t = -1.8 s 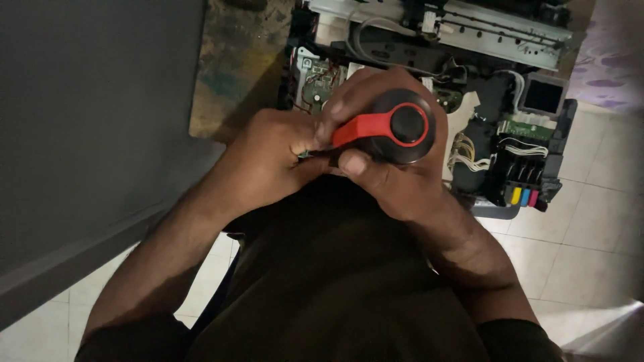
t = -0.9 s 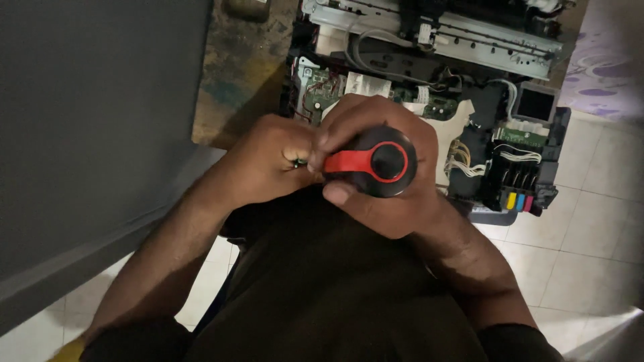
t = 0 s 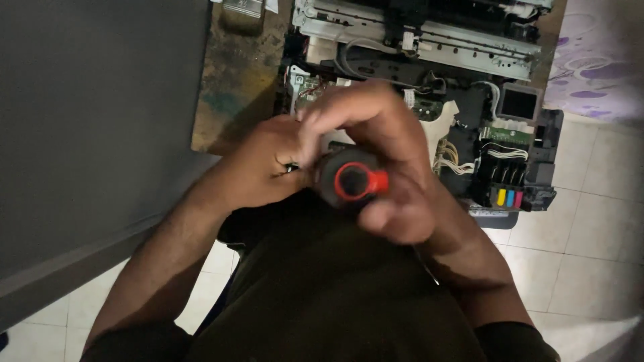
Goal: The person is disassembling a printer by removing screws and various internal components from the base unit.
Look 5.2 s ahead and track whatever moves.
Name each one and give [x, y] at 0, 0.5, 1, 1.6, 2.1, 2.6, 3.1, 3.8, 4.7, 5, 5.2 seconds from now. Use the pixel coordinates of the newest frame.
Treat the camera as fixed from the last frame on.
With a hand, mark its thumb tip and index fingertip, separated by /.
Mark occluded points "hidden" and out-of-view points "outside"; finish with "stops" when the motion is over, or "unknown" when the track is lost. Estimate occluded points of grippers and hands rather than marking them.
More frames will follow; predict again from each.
red and black multi-bit screwdriver: [347, 178] [364, 148] [364, 150] [368, 171] [361, 163] [359, 163] [357, 159] [353, 174] [217, 88] [207, 96] [242, 104]
left hand: [326, 173]/[297, 174] [328, 172]/[328, 174] [336, 179]/[311, 168] [329, 170]/[307, 172] [327, 168]/[312, 166] [330, 175]/[301, 167] [326, 171]/[322, 166] [339, 176]/[317, 166] [303, 141]/[301, 116] [303, 140]/[301, 125] [311, 147]/[312, 134]
right hand: [369, 211]/[318, 132] [367, 173]/[322, 141] [336, 169]/[343, 99] [320, 178]/[349, 104] [310, 188]/[341, 100] [323, 184]/[340, 96] [329, 183]/[338, 77] [386, 241]/[400, 46] [354, 196]/[351, 121] [353, 188]/[353, 123] [349, 187]/[352, 123]

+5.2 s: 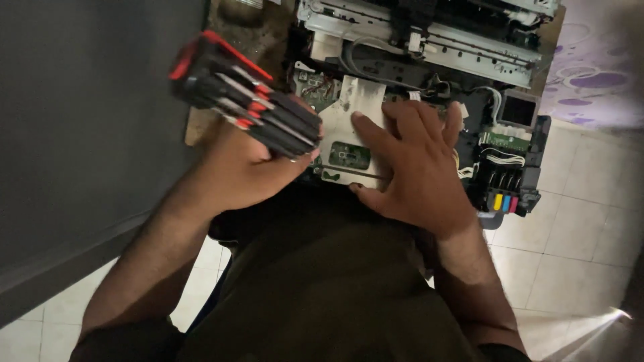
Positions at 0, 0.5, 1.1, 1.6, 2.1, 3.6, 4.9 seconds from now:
red and black multi-bit screwdriver: [249, 101] [263, 103] [380, 126] [510, 113] [476, 169] [430, 176] [486, 190]
metal shield plate with cutouts: [362, 138] [362, 138] [362, 138] [362, 138] [362, 138] [391, 135] [406, 154]
left hand: [317, 147]/[319, 135] [306, 145]/[283, 157] [359, 181]/[368, 173] [367, 173]/[368, 149] [338, 187]/[313, 131] [343, 192]/[340, 173] [356, 203]/[357, 206]
right hand: [351, 188]/[357, 124] [353, 195]/[366, 131] [334, 202]/[360, 93] [507, 139]/[538, 58] [442, 196]/[478, 112] [404, 206]/[428, 159] [449, 207]/[466, 192]

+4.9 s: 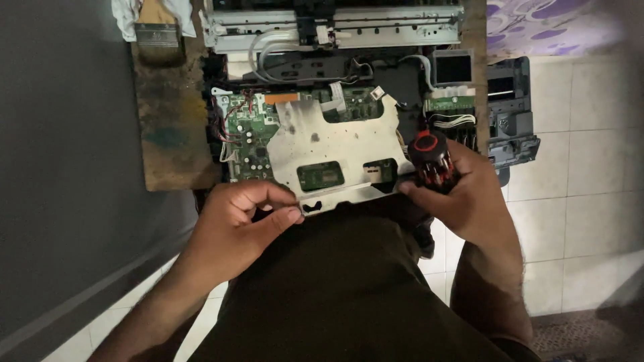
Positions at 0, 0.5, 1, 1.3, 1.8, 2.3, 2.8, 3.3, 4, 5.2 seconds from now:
red and black multi-bit screwdriver: [433, 161] [521, 174] [607, 171] [590, 168] [642, 127] [608, 202] [587, 196] [609, 175] [559, 167] [484, 148]
metal shield plate with cutouts: [337, 149] [406, 113] [506, 83] [495, 78] [538, 39] [627, 94] [606, 105] [592, 112] [552, 114] [479, 117]
left hand: [300, 210]/[303, 212] [331, 179]/[332, 176] [405, 130]/[406, 133] [392, 122]/[398, 122] [412, 91]/[420, 98] [385, 100]/[379, 112] [381, 84]/[383, 74] [384, 84]/[390, 103] [372, 84]/[381, 67] [255, 121]/[257, 107]
right hand: [402, 187]/[414, 168] [459, 184]/[486, 153] [543, 152]/[579, 156] [532, 145]/[579, 156] [572, 113]/[617, 119] [632, 164]/[633, 195] [602, 163]/[613, 168] [580, 163]/[599, 173] [534, 160]/[542, 162] [466, 146]/[470, 150]

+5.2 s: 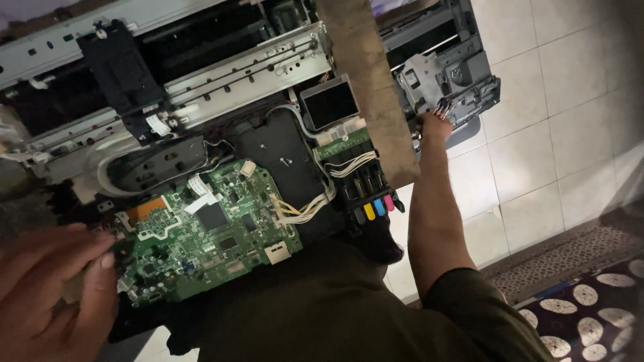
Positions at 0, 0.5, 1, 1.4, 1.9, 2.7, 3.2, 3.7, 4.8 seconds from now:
red and black multi-bit screwdriver: [439, 112] [447, 118] [482, 110] [581, 65] outside outside [383, 14] [523, 110] [514, 126]
metal shield plate with cutouts: [423, 82] [424, 87] [466, 61] outside [248, 10] [224, 14] [219, 30] stops
left hand: [108, 257]/[109, 236] [158, 227]/[155, 221] [214, 221]/[208, 200] [98, 274]/[87, 252] [10, 320]/[17, 309] [13, 288]/[6, 290] [181, 255]/[171, 223] [289, 219]/[251, 153] [293, 211]/[271, 149]
right hand: [420, 116]/[425, 118] [423, 122]/[428, 125] [460, 111]/[471, 114] [544, 73]/[570, 64] [361, 13]/[376, 0] [335, 28]/[337, 15] [354, 46]/[368, 52] [484, 129]/[481, 102] [475, 148]/[472, 123]

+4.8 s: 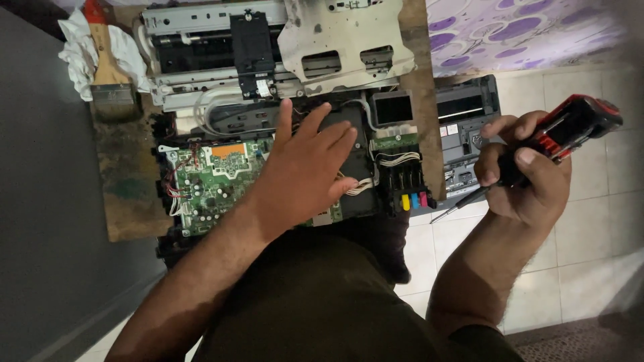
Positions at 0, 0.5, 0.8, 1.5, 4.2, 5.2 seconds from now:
red and black multi-bit screwdriver: [553, 141] [552, 146] [468, 133] [130, 103] [88, 110] [65, 130]
left hand: [354, 187]/[353, 131] [338, 188]/[342, 135] [141, 173]/[150, 134] [194, 153]/[196, 159] [206, 139]/[183, 147] [183, 140]/[179, 159]
right hand: [520, 154]/[519, 138] [531, 154]/[525, 134] [448, 141]/[449, 118] [86, 131]/[91, 112] [52, 154]/[2, 74] [68, 153]/outside

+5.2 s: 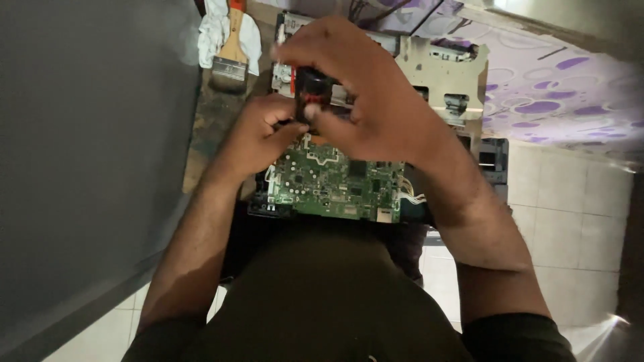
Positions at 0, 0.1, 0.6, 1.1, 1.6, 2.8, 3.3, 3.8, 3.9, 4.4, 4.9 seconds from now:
red and black multi-bit screwdriver: [314, 90] [324, 82] [339, 84] [336, 76] [349, 90] [364, 109] [350, 83] [331, 55] [315, 46] [325, 45] [350, 72]
left hand: [312, 120]/[302, 133] [316, 119]/[301, 134] [316, 120]/[302, 130] [316, 114]/[301, 125] [324, 116]/[304, 121] [318, 140]/[315, 121] [306, 133]/[304, 102] [318, 115]/[309, 118] [324, 111]/[313, 102] [300, 113]/[295, 116] [309, 120]/[305, 130]
right hand: [305, 106]/[280, 50] [302, 110]/[304, 25] [297, 96]/[339, 11] [299, 101]/[344, 22] [303, 105]/[353, 23] [328, 118]/[341, 63] [309, 92]/[339, 38] [308, 80]/[308, 28] [289, 64]/[306, 21] [289, 68]/[314, 22] [307, 79]/[338, 48]

